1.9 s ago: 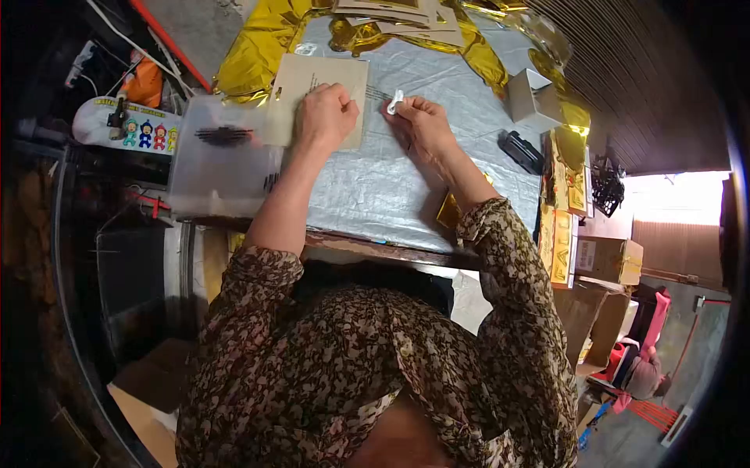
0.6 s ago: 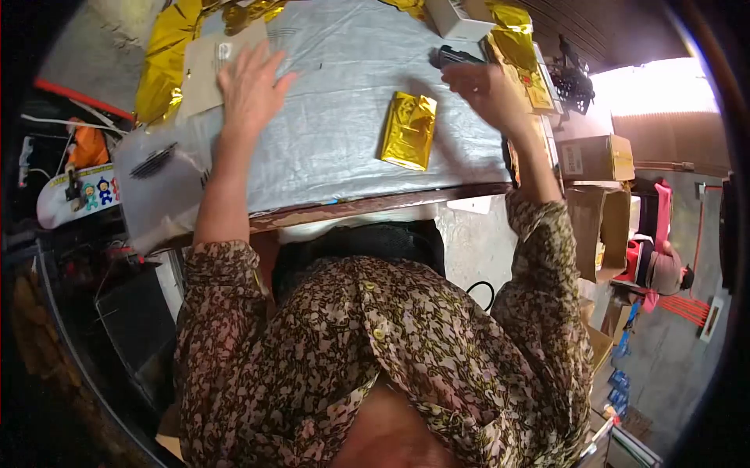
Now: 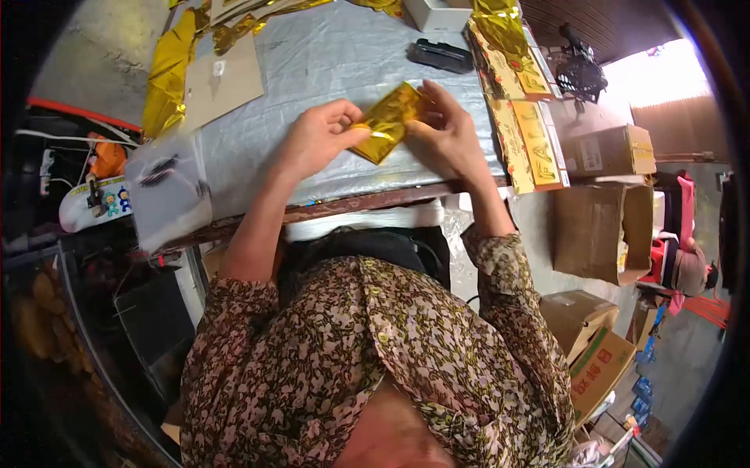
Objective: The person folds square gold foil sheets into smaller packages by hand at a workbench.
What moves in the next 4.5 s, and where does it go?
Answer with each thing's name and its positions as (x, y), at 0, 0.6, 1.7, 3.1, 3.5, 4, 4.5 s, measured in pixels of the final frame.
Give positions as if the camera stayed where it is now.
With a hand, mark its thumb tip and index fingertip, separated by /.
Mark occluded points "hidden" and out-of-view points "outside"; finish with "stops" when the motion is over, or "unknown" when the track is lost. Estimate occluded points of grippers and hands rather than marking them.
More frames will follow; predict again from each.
gold foil balloon: (388, 122) (389, 136) (356, 88) (333, 89) (333, 99) stops
tan cardboard backing card: (223, 80) (218, 81) (165, 121) stops
left hand: (360, 129)/(357, 120) (213, 88)/(179, 95) (183, 101)/(200, 109) (290, 117)/(295, 96) (278, 104)/(282, 103) (300, 100)/(292, 107) (308, 90)/(301, 94)
right hand: (411, 121)/(421, 90) (414, 129)/(411, 113) (382, 100)/(389, 91) (357, 56)/(357, 58) (377, 59)/(382, 46) (377, 100)/(357, 87) (376, 101)/(360, 86)

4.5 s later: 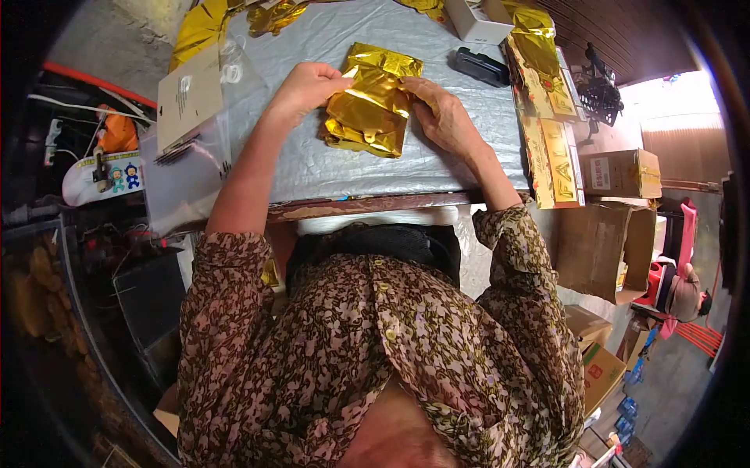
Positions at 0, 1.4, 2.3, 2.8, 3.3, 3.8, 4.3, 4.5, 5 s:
gold foil balloon: (373, 99) (387, 78) (356, 113) (353, 110) (346, 121) (365, 119) (361, 129) stops
left hand: (350, 84)/(341, 87) (382, 54)/(387, 52) (347, 83)/(348, 79) (344, 83)/(345, 81) (331, 105)/(333, 101) (356, 92)/(354, 92) (358, 96)/(359, 89) (356, 101)/(358, 90) (357, 105)/(361, 93)
right hand: (418, 104)/(404, 87) (441, 24)/(438, 27) outside (398, 104)/(379, 88) (412, 83)/(398, 69) (418, 110)/(399, 93) (408, 123)/(391, 107) (408, 123)/(391, 105) (438, 112)/(420, 87)

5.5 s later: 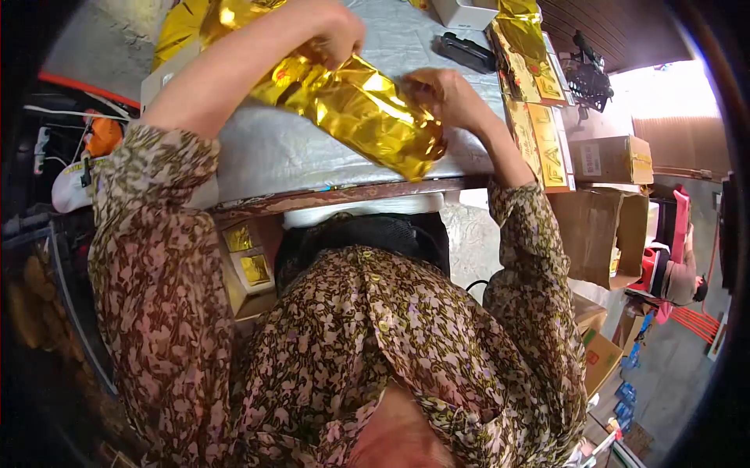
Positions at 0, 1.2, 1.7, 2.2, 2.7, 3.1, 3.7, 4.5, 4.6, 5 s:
gold foil balloon: (334, 96) (347, 86) (346, 89) (348, 98) (345, 99) (344, 94) (323, 46) (336, 51) (339, 51) (332, 53)
left hand: (327, 68)/(353, 53) (306, 102)/(326, 90) (306, 108)/(324, 94) (308, 111)/(326, 98) (305, 104)/(327, 94) (316, 113)/(328, 93) (316, 83)/(304, 94) (308, 86)/(305, 81) (310, 83)/(308, 79) (311, 55)/(314, 51)
right hand: (414, 92)/(405, 78) (389, 64)/(376, 46) (436, 76)/(432, 64) (393, 98)/(367, 79) (394, 100)/(368, 84) (399, 108)/(367, 90) (369, 74)/(368, 79) (367, 88)/(371, 90) (368, 88)/(371, 90) (371, 92)/(371, 92)

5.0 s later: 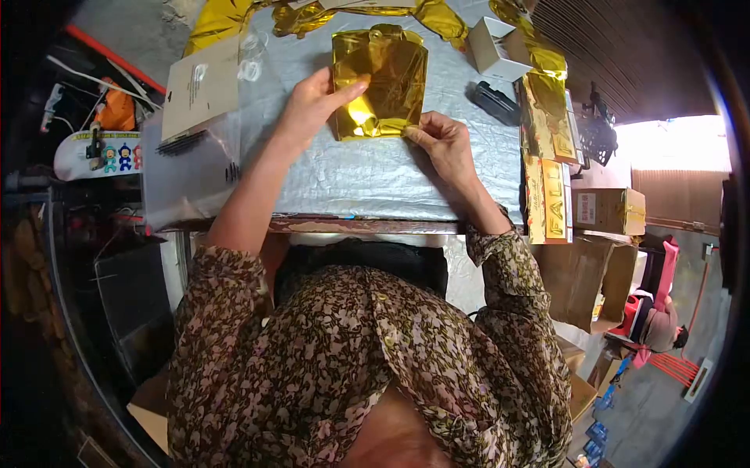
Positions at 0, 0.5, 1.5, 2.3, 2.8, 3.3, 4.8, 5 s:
gold foil balloon: (379, 84) (377, 135) (358, 130) (383, 138) (382, 139) (385, 142) (391, 138) (398, 125)
left hand: (361, 84)/(361, 79) (354, 156)/(373, 134) (297, 160)/(287, 132) (340, 119)/(331, 109) (357, 113)/(354, 79) (363, 112)/(356, 79) (373, 146)/(394, 125) (369, 145)/(394, 121)
right hand: (407, 130)/(407, 130) (430, 150)/(414, 133) (496, 154)/(494, 132) (418, 107)/(418, 88) (421, 136)/(411, 105) (409, 142)/(404, 113) (432, 144)/(412, 119) (430, 146)/(411, 120)

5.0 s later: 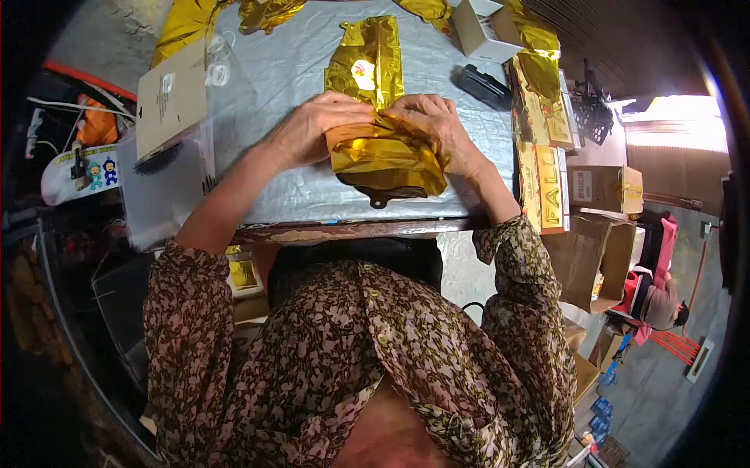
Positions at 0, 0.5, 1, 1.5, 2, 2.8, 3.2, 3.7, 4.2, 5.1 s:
gold foil balloon: (377, 119) (388, 73) (371, 63) (370, 64) (365, 67) (331, 152) (321, 139) (322, 129) (321, 130) (350, 121)
black stapler: (484, 88) (484, 88) (484, 88) (484, 88) (484, 88) (479, 86) (482, 95) (502, 94) stops
left hand: (348, 144)/(372, 115) (335, 105)/(338, 90) (337, 91)/(325, 97) (337, 96)/(321, 103) (329, 102)/(329, 85) (261, 152)/(261, 128) (271, 160)/(255, 124) (271, 159)/(262, 131) (274, 160)/(265, 133) (308, 133)/(301, 111)
right hand: (414, 140)/(391, 113) (411, 99)/(412, 101) (398, 97)/(402, 101) (398, 98)/(408, 99) (384, 118)/(385, 105) (482, 100)/(491, 69) (477, 110)/(494, 93) (448, 42)/(448, 38) (452, 34)/(455, 36) (388, 106)/(390, 107)

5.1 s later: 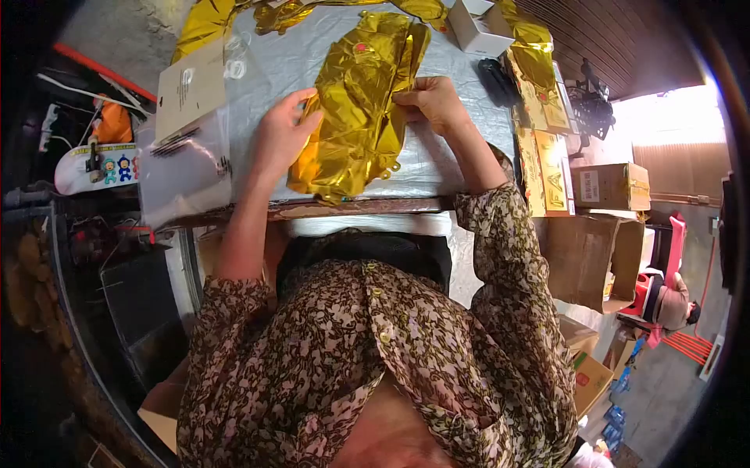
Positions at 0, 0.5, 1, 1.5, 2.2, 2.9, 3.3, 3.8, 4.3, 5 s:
gold foil balloon: (357, 108) (375, 87) (381, 96) (377, 102) (372, 94) (365, 96) (363, 95) (344, 92) (349, 101) (322, 119)
left hand: (319, 118)/(313, 100) (382, 115)/(355, 83) (277, 74)/(257, 58) (295, 94)/(261, 66) (389, 126)/(369, 111) (301, 100)/(291, 102) (307, 83)/(295, 84) (295, 33)/outside (371, 21)/(412, 2) (230, 141)/(207, 144)
right hand: (392, 94)/(394, 96) (398, 96)/(398, 93) (429, 86)/(427, 86) (427, 79)/(431, 85) (420, 85)/(419, 86) (418, 90)/(418, 89) (432, 53)/(436, 62) (410, 108)/(408, 104) (331, 233)/(315, 199) (397, 70)/(410, 40)

